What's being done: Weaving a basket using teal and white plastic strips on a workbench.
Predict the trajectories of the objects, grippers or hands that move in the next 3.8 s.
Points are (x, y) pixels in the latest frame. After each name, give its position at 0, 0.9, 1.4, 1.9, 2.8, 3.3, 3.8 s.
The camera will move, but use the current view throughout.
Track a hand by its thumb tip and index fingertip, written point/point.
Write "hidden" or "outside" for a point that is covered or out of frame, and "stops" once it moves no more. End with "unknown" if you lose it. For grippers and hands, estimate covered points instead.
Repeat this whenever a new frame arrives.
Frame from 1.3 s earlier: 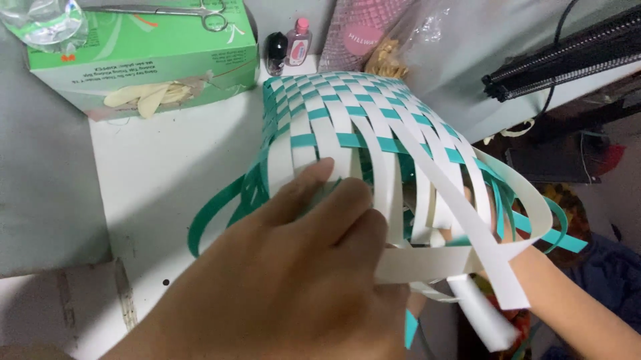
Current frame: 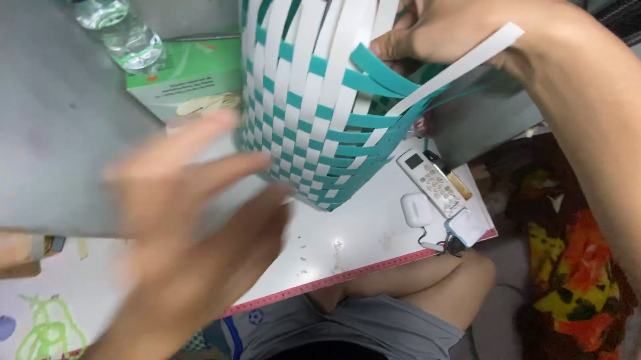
teal and white woven basket: (330, 100) (331, 105) (342, 103) (344, 102) (347, 105) (351, 103) (352, 101)
left hand: (285, 198)/(273, 167) (332, 185)/(315, 139) (343, 183)/(330, 128) (347, 178)/(327, 129) (335, 171)/(307, 124) stops

